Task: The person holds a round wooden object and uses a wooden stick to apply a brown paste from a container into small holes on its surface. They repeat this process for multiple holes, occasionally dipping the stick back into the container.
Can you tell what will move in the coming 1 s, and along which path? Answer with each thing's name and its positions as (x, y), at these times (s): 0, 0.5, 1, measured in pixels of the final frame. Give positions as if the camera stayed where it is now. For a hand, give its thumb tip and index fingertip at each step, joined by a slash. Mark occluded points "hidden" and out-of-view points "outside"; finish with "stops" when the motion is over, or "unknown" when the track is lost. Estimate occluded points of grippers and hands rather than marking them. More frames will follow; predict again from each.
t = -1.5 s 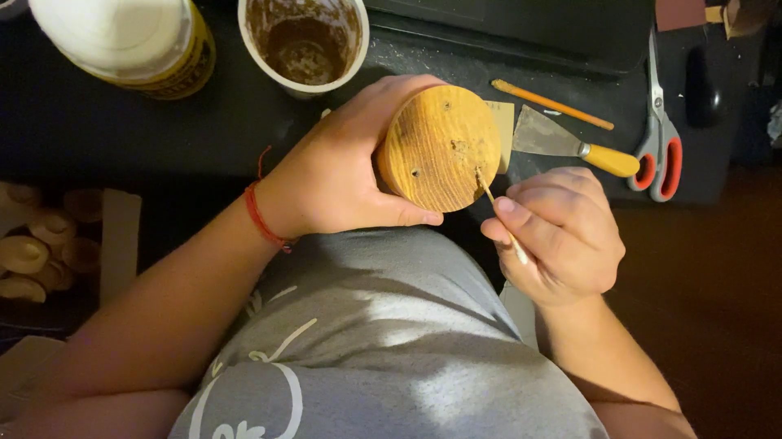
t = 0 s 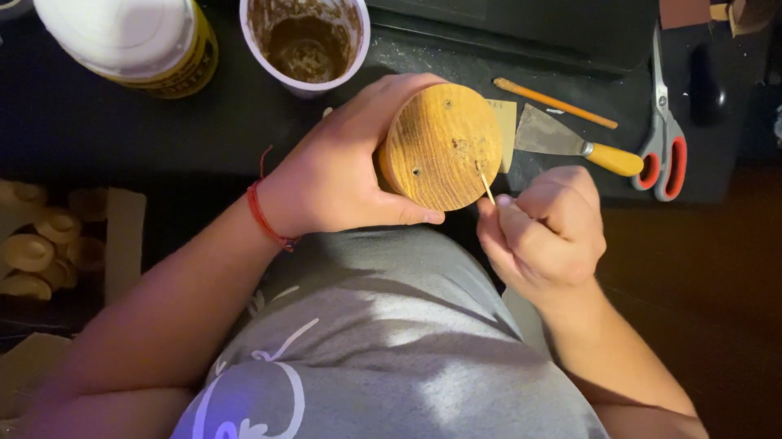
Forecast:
thin wooden stick: (490, 194) (498, 203) (501, 177)
right hand: (485, 198)/(502, 215) (500, 211)/(520, 224) (515, 181)/(515, 168)

